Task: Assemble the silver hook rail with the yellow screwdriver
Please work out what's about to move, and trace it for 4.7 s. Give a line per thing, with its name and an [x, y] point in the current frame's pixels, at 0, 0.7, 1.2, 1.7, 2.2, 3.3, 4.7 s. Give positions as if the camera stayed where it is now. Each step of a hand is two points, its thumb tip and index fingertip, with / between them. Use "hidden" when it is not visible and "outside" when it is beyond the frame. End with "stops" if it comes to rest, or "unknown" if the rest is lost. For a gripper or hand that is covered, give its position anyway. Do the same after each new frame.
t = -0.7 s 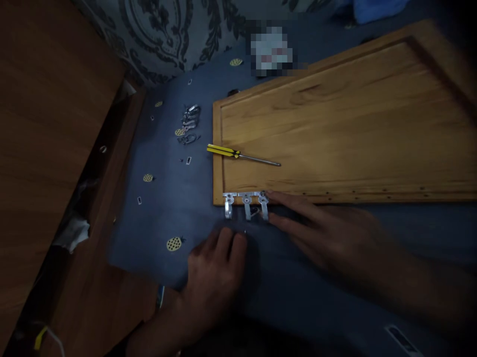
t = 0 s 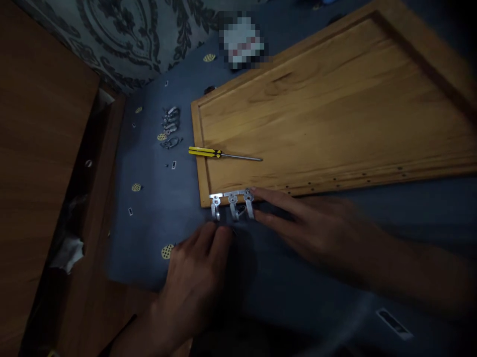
left hand: [220, 238]/[231, 242] [231, 241]/[242, 252] [218, 214]/[236, 218] [246, 192]/[248, 186] [253, 194]/[250, 185] [251, 194]/[246, 184] [257, 215]/[239, 180]

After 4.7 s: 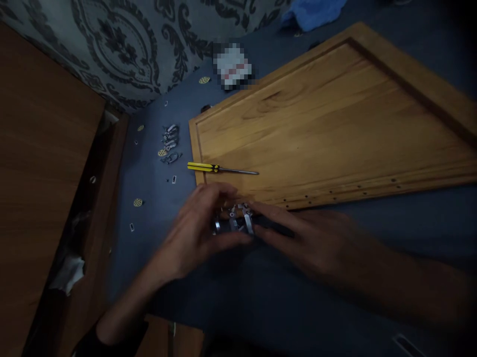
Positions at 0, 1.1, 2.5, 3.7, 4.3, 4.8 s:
yellow and black screwdriver: [212, 169] [212, 169] [212, 169] [294, 144] [293, 161] [259, 171]
left hand: [255, 231]/[236, 196] [256, 234]/[239, 194] [253, 234]/[240, 205] stops
right hand: [282, 232]/[250, 228] [287, 232]/[254, 228] [275, 209]/[248, 203] [248, 166]/[282, 147] [258, 176]/[277, 161] [236, 190]/[253, 182]

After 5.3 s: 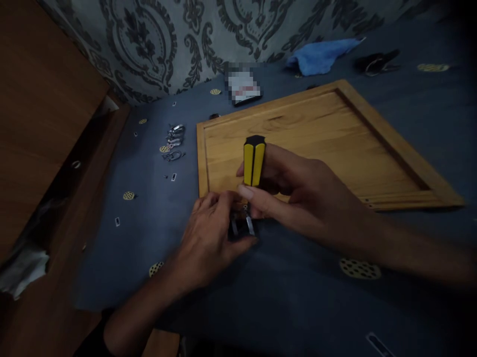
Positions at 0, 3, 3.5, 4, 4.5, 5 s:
yellow and black screwdriver: hidden hidden [278, 171] [272, 178] [269, 176] [266, 177]

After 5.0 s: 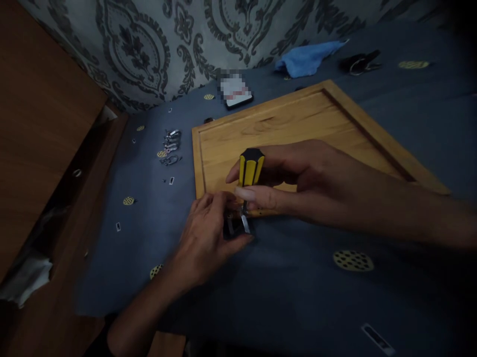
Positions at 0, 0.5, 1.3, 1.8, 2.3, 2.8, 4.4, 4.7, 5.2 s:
yellow and black screwdriver: [249, 175] [243, 176] [257, 180] [254, 166] [254, 163] [254, 174] [253, 176] [249, 180] [245, 181]

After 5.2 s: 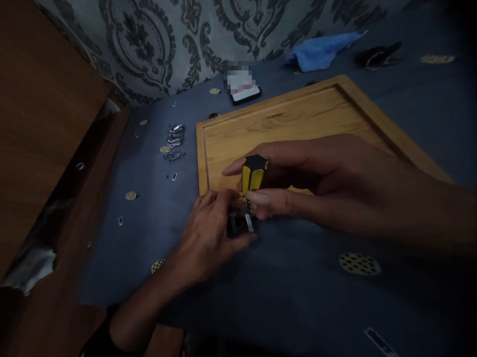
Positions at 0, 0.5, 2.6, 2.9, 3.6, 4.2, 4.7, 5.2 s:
yellow and black screwdriver: [253, 179] [251, 185] hidden [256, 170] [260, 168] [264, 166] [256, 173] [247, 185]
right hand: [241, 196]/[272, 205] [239, 201]/[263, 209] unknown

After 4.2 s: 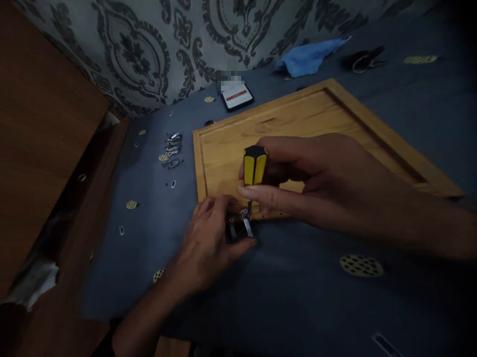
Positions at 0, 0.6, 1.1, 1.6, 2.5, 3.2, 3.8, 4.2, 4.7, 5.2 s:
yellow and black screwdriver: [253, 174] [248, 180] [238, 193] [257, 172] [254, 178] [258, 175] [238, 179] [226, 181] [237, 179] [234, 187]
right hand: [236, 186]/[269, 196] [231, 193]/[264, 198] [233, 209]/[275, 215] [230, 191]/[260, 196] [233, 190]/[256, 196] [236, 187]/[256, 194] unknown

